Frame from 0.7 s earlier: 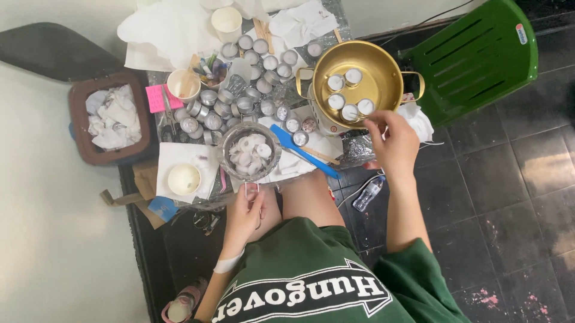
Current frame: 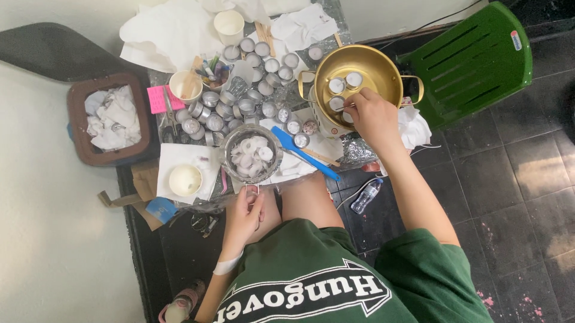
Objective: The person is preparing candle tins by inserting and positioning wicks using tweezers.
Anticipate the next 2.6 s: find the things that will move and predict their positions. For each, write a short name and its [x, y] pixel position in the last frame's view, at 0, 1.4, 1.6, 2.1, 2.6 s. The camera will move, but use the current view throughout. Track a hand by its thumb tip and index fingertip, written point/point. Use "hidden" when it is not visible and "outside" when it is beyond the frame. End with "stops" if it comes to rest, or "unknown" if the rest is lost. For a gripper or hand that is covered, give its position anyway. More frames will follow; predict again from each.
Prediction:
small metal candle tin: [337, 104] [291, 151] [286, 161] [290, 158] [259, 158]
metal tweezers: [345, 108] [304, 160] [298, 165] [301, 161] [275, 160]
right hand: [345, 110]/[349, 106] [308, 156]/[306, 153] [303, 167]/[300, 164] [305, 164]/[305, 162] [276, 161]/[277, 158]

